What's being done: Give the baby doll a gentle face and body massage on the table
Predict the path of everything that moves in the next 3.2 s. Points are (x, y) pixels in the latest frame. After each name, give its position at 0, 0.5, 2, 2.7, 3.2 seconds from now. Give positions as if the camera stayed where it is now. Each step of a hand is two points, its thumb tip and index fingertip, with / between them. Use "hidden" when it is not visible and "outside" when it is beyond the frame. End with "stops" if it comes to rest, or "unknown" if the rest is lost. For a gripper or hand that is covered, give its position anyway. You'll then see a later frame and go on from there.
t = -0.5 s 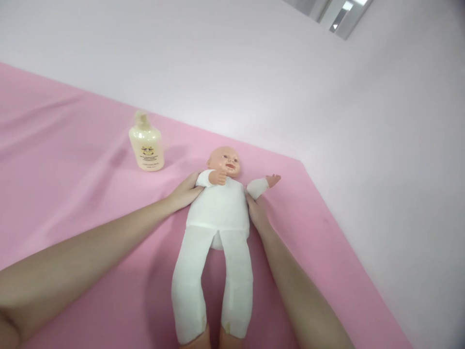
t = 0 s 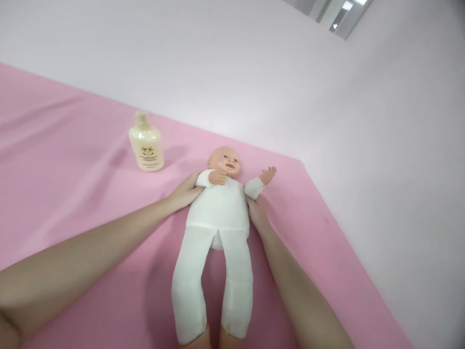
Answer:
right hand: (247, 192)/(242, 188) (247, 192)/(242, 188) (246, 190)/(243, 186) (246, 190)/(244, 186) (247, 192)/(251, 184)

